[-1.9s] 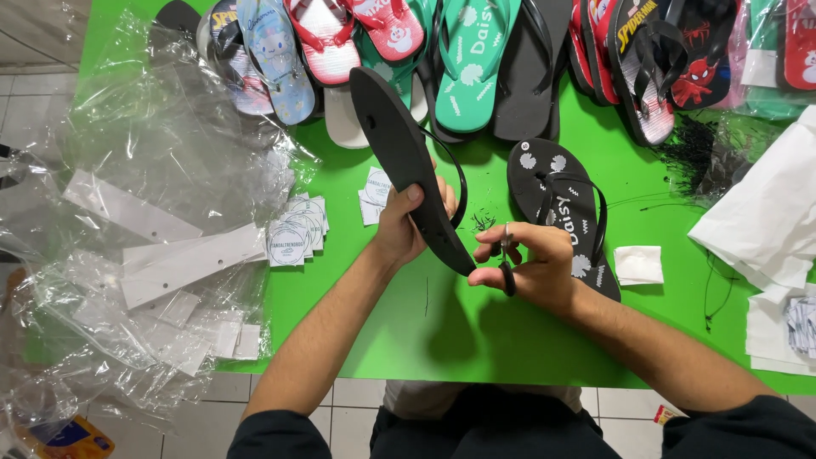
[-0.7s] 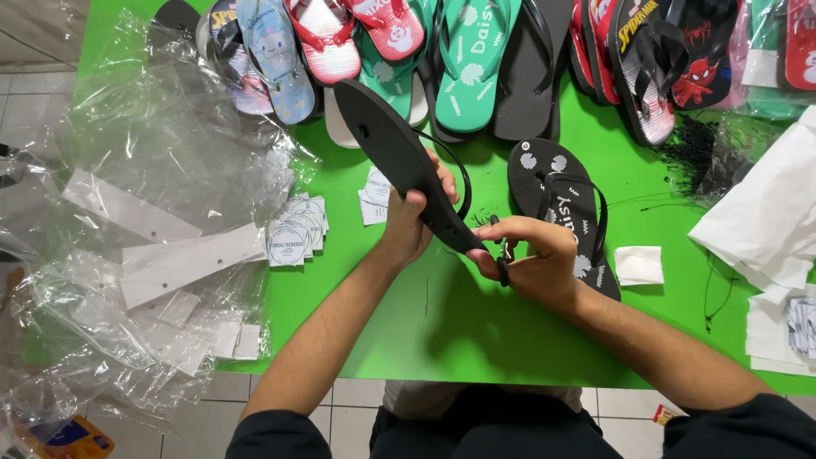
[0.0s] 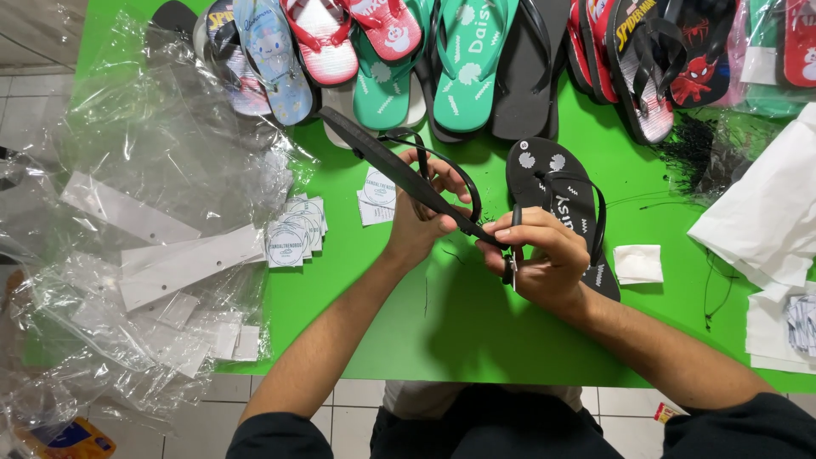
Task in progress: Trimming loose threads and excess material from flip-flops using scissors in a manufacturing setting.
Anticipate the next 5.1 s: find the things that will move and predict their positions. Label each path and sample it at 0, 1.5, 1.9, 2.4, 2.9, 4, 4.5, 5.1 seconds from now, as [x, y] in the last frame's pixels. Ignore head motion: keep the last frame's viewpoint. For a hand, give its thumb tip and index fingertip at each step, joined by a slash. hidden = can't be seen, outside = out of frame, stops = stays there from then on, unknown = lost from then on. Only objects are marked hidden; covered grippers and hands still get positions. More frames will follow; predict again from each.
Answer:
black Daisy flip-flop: [411, 180] [463, 254] [466, 252] [459, 249] [451, 244] [463, 248] [473, 268] [467, 271]
small black-handled scissors: [514, 249] [549, 196] [549, 199] [534, 207] [543, 203] [513, 201] [509, 208] [502, 214]
left hand: [455, 222]/[428, 152] [480, 204]/[445, 151] [463, 190]/[485, 185] [465, 205]/[475, 205] [453, 203]/[461, 174] [468, 202]/[462, 212] [457, 191]/[445, 227] [456, 191]/[444, 229]
right hand: [480, 244]/[498, 240] [510, 205]/[537, 180] [506, 202]/[539, 181] [500, 209]/[523, 184] [512, 191]/[541, 178] [505, 203]/[510, 189] [510, 217]/[503, 195] [497, 226]/[499, 201]

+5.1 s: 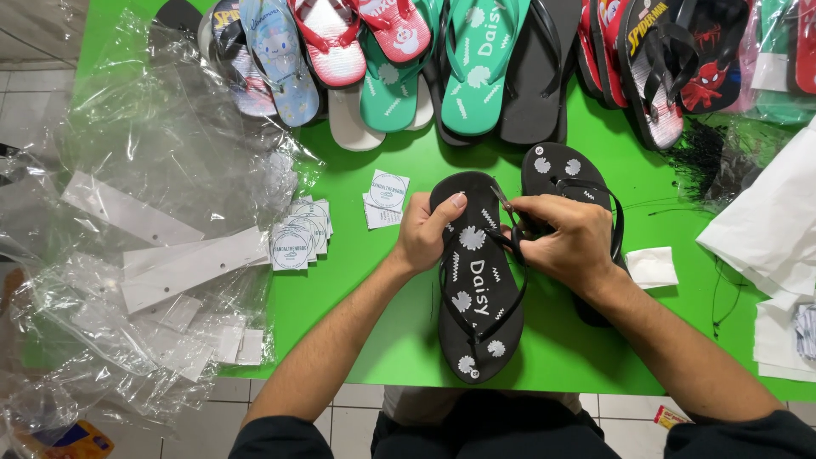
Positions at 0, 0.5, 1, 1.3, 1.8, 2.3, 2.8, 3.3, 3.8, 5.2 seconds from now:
black Daisy flip-flop: [477, 277] [474, 280] [471, 281] [471, 281] [468, 284] [461, 283] [461, 284] [455, 284] [445, 286] [435, 288]
left hand: [466, 196]/[454, 234] [465, 201]/[447, 234] [464, 200]/[446, 233] [462, 200]/[446, 232] [463, 204]/[447, 234] [458, 202]/[443, 232] [466, 210]/[451, 245] [462, 207]/[448, 241] [459, 213]/[444, 245] [454, 213]/[438, 240]
right hand: [507, 231]/[509, 206] [523, 235]/[508, 215] [526, 237]/[506, 219] [526, 236]/[508, 217] [523, 236]/[510, 218] [507, 224]/[512, 223] [501, 228]/[511, 222] [504, 226]/[512, 223] [502, 234]/[514, 230] [494, 239]/[511, 226]

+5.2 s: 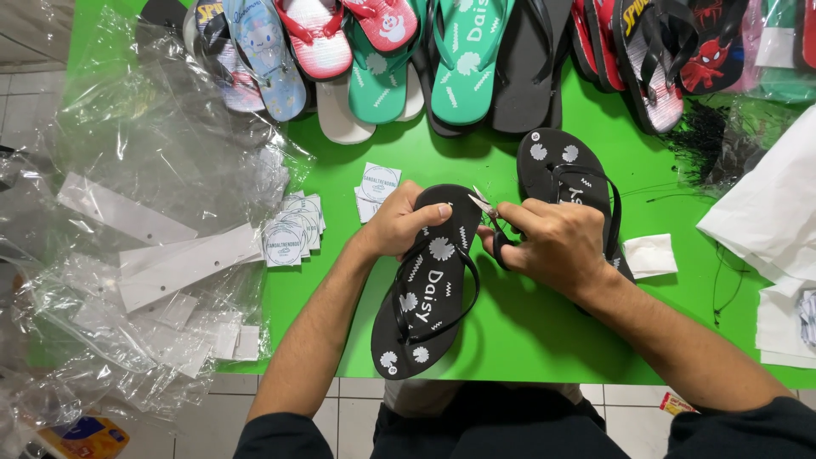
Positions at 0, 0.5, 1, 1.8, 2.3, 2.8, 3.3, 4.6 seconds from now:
black Daisy flip-flop: [428, 282] [426, 283] [422, 286] [422, 282] [421, 276] [417, 273] [411, 271] [410, 284]
small black-handled scissors: [495, 221] [495, 222] [494, 224] [494, 222] [510, 216] [517, 215] [499, 230] [493, 232]
left hand: [446, 205]/[430, 233] [446, 206]/[430, 234] [447, 210]/[428, 235] [449, 206]/[431, 232] [444, 197]/[426, 221] [437, 193]/[424, 216] [432, 191]/[419, 215] [448, 213]/[426, 234]
right hand: [485, 231]/[503, 217] [488, 232]/[503, 223] [487, 235]/[502, 224] [487, 234]/[503, 217] [485, 228]/[509, 193] [494, 209]/[504, 193] [477, 240]/[491, 232] [473, 246]/[491, 238]

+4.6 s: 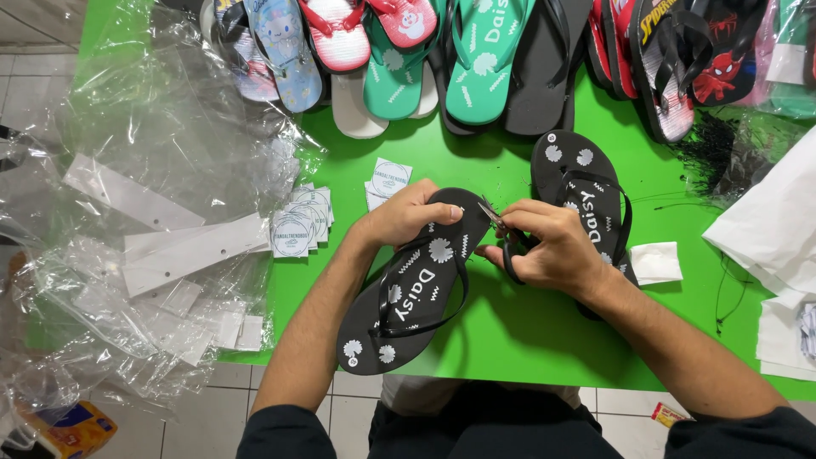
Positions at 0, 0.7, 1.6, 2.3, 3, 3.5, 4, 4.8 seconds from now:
black Daisy flip-flop: [417, 280] [414, 281] [414, 285] [412, 287] [411, 289] [411, 289] [411, 290] [402, 292]
left hand: [458, 211]/[435, 231] [458, 213]/[435, 231] [463, 217]/[432, 232] [461, 221]/[436, 235] [466, 224]/[438, 241] [465, 224]/[436, 240] [465, 227]/[436, 242] [466, 233]/[434, 247]
right hand: [483, 245]/[501, 237] [486, 243]/[508, 244] [492, 243]/[509, 245] [494, 244]/[513, 247] [497, 246]/[514, 248] stops

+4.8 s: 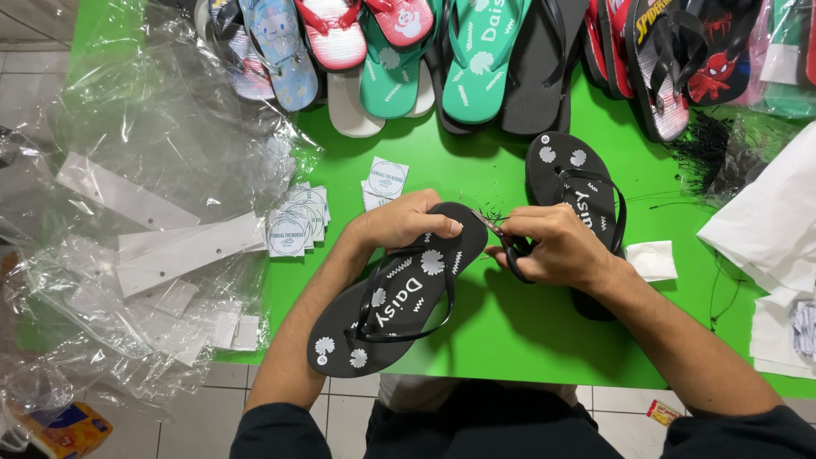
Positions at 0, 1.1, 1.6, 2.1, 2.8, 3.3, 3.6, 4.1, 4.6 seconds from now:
black Daisy flip-flop: [399, 291] [376, 291] [384, 291] [383, 294] [385, 292] [389, 290] [393, 284] [407, 282] [445, 270]
small black-handled scissors: [504, 237] [620, 421] [640, 456] outside outside [665, 313] [603, 255] [556, 243] [589, 223]
left hand: [463, 231]/[431, 246] [452, 239]/[429, 254] [459, 242]/[440, 257] [461, 242]/[429, 247] [461, 243]/[428, 252] [459, 245]/[434, 256] [442, 247]/[437, 241] [481, 252]/[478, 256] [504, 239]/[515, 190]
right hand: [495, 249]/[511, 248] [657, 453]/[616, 446] unknown

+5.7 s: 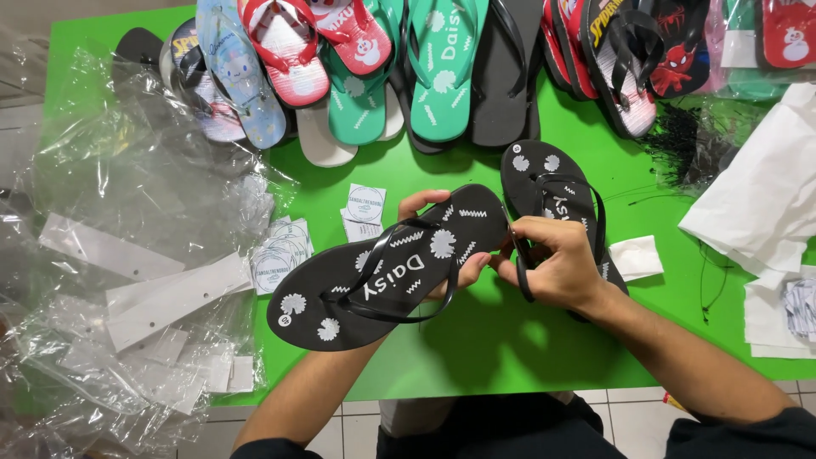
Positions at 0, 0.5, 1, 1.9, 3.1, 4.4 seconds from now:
black Daisy flip-flop: [390, 270] [387, 260] [386, 257] stops
left hand: [483, 260]/[445, 200] [505, 253]/[467, 193] [499, 251]/[462, 190] [480, 234]/[445, 178] [477, 240]/[457, 184] [483, 246]/[471, 197]

